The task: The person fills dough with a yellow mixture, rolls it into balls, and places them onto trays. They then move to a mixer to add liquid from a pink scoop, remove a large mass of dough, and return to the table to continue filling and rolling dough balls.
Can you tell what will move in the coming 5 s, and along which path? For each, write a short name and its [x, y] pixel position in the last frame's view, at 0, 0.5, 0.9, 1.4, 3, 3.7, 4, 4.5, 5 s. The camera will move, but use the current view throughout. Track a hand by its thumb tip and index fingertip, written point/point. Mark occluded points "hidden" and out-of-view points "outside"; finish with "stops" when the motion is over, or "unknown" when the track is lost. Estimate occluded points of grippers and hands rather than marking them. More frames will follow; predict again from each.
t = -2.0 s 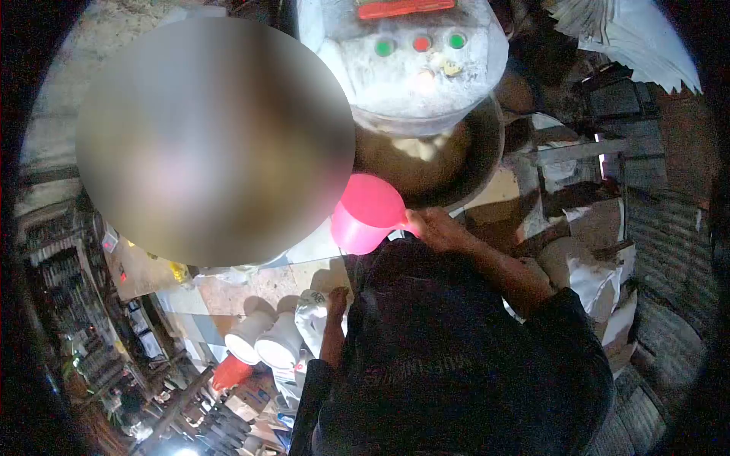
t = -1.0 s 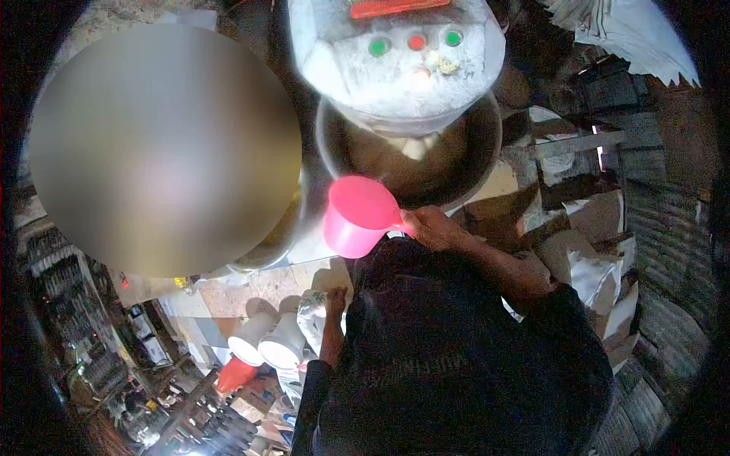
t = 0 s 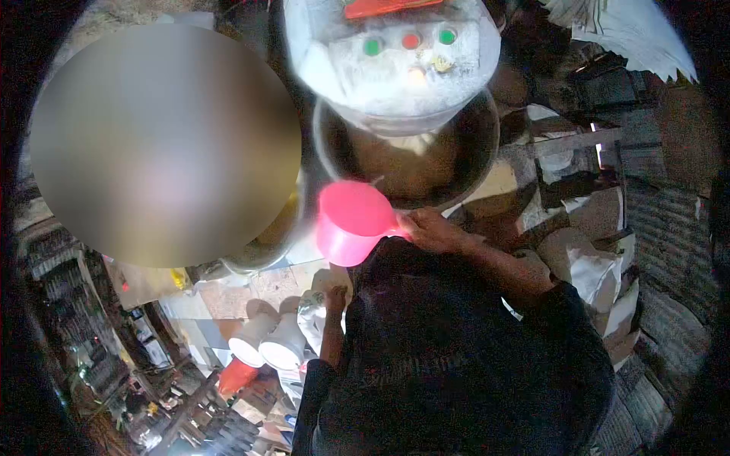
pink plastic scoop: [354, 221] [353, 225] [352, 227] [344, 226] [136, 105] stops
left hand: [347, 285]/[345, 282] [347, 283]/[348, 285] [344, 284]/[344, 285] [339, 293]/[342, 293] [225, 253]/[214, 257] [241, 255]/[220, 255] stops
right hand: [396, 215]/[406, 229] [397, 216]/[401, 229] [398, 217]/[406, 234] [389, 221]/[392, 225] [241, 217]/[245, 208] [245, 202]/[247, 191] [241, 199]/[243, 188] [246, 206]/[248, 196] [254, 204]/[255, 194]

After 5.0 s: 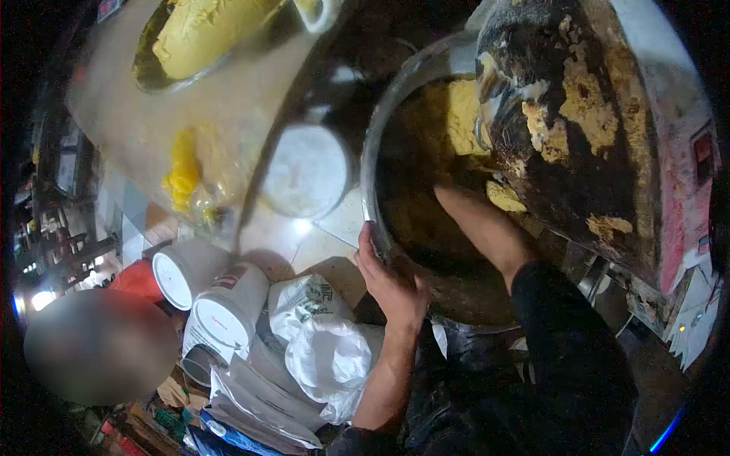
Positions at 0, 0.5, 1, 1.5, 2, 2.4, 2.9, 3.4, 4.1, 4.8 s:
large smooth mass of yellow dough: hidden hidden [465, 233] [466, 230] [482, 248] [479, 351] [183, 372] [42, 264] hidden hidden
left hand: [408, 264]/[363, 225] [407, 264]/[368, 227] [435, 183]/[427, 183] [437, 206]/[426, 205] [505, 271]/[449, 246] outside/[321, 427] [116, 445]/[108, 399] unknown
right hand: [405, 150]/[414, 138] [435, 177]/[444, 165] [497, 219]/[487, 212] [506, 232]/[488, 227] [521, 234]/[495, 227] [524, 306]/[481, 283] [188, 387]/[172, 346] unknown

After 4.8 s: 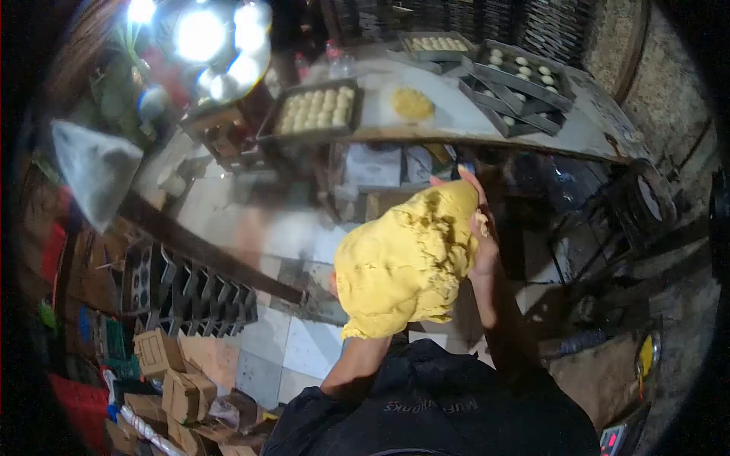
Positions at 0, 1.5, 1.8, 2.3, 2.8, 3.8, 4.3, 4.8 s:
large smooth mass of yellow dough: [405, 260] [382, 38] [373, 56] stops
left hand: [342, 267]/[373, 235] [359, 33]/[344, 35] [340, 38]/[325, 44] [380, 71]/[381, 64] [388, 114]/[382, 99] [384, 102]/[385, 94] [267, 186]/[258, 186] [293, 318]/[288, 322]
right hand: [485, 215]/[460, 166] [390, 28]/[396, 29] [366, 54]/[377, 40] [385, 70]/[387, 72] [419, 74]/[422, 70] [409, 75]/[411, 75] [288, 105]/[283, 101] [189, 214]/[185, 214]

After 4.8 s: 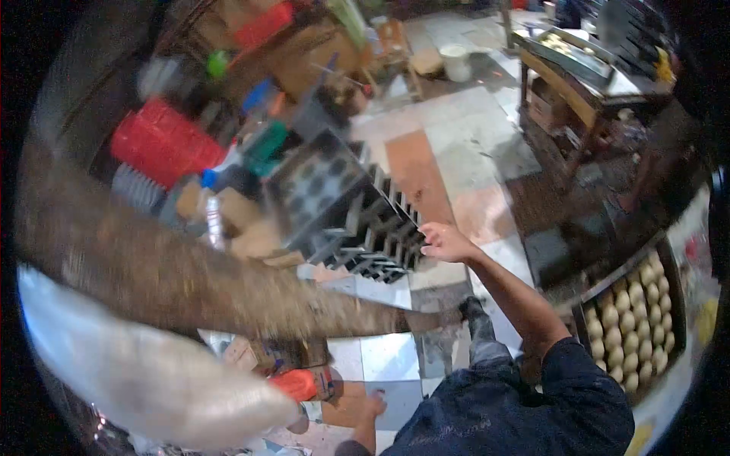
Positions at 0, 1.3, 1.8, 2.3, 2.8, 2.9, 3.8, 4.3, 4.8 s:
left hand: [386, 397]/[382, 389] [396, 385]/[388, 386] [457, 422]/[451, 416] [525, 429]/[529, 426] [511, 442]/[507, 437] [507, 439]/[499, 432] [633, 336]/[625, 323] unknown

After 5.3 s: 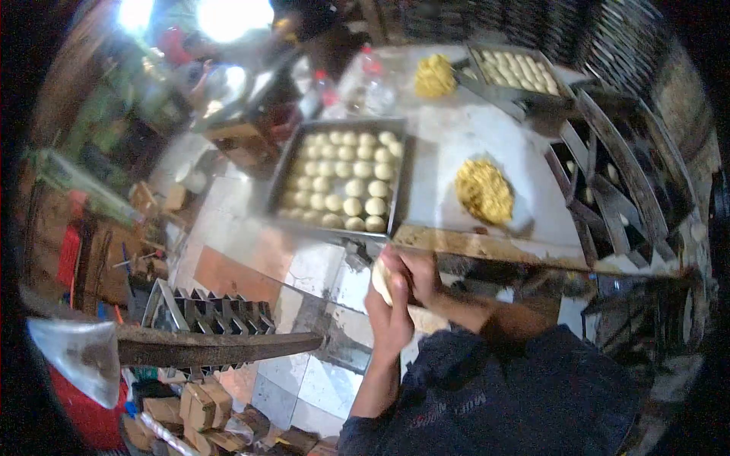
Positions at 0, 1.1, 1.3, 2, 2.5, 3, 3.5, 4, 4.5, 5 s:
pale dough ball: [384, 280] [477, 167] [483, 162] [492, 134] [406, 246] [357, 322] [524, 283] [621, 228] [645, 218] [661, 157]
pinch of yellow filling: hidden [503, 168] [508, 161] [492, 136] hidden hidden hidden hidden hidden hidden
left hand: [399, 274]/[392, 257] [473, 165]/[467, 163] [479, 159]/[475, 159] [501, 144]/[482, 125] [422, 247]/[412, 222] [358, 327]/[371, 296] [558, 298]/[531, 234] [612, 241]/[610, 228] [644, 228]/[641, 224] [647, 215]/[647, 203]
right hand: [386, 258]/[386, 255] [504, 165]/[502, 162] [507, 162]/[505, 155] [501, 140]/[502, 134] [422, 237]/[422, 219] [379, 319]/[375, 303] [536, 294]/[542, 277] [646, 230]/[644, 209] [654, 233]/[659, 207] [662, 155]/[656, 145]

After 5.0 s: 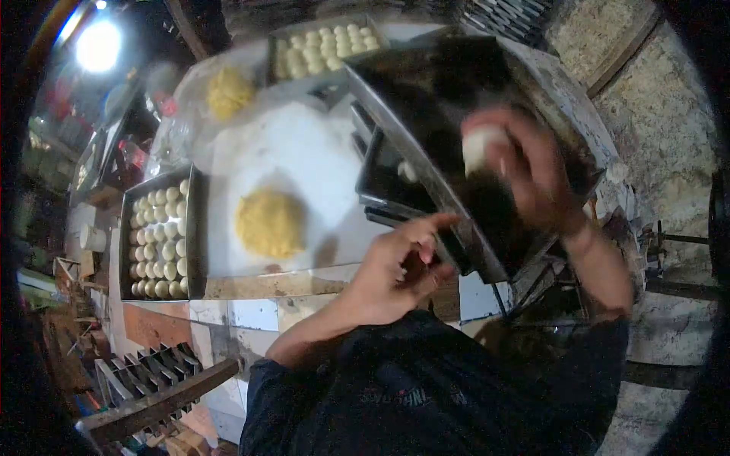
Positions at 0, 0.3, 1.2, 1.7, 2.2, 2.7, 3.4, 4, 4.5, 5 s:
pale dough ball: [484, 149] [473, 140] [452, 123] [452, 123] [452, 123] [452, 123] [452, 123] [452, 123] [452, 123] hidden
pale dough ball: hidden hidden [171, 206] [255, 223] [193, 332] [188, 334] [202, 245] [231, 226] [225, 205] [142, 311]
pinch of yellow filling: hidden hidden hidden hidden hidden hidden [284, 220] [291, 195] [226, 206] [143, 313]
left hand: [448, 263]/[444, 246] [315, 280]/[313, 254] [174, 214]/[161, 203] [260, 225]/[260, 202] [193, 338]/[199, 325] [178, 336]/[190, 322] [190, 245]/[201, 233] [225, 219]/[232, 212] [221, 203]/[228, 190] [144, 322]/[141, 283]
right hand: [481, 149]/[472, 127] [453, 155]/[434, 123] [268, 195]/[275, 175] [260, 245]/[249, 209] [188, 310]/[192, 307] [203, 284]/[206, 283] [283, 221]/[285, 208] [293, 197]/[291, 189] [247, 204]/[246, 191] [152, 305]/[146, 295]

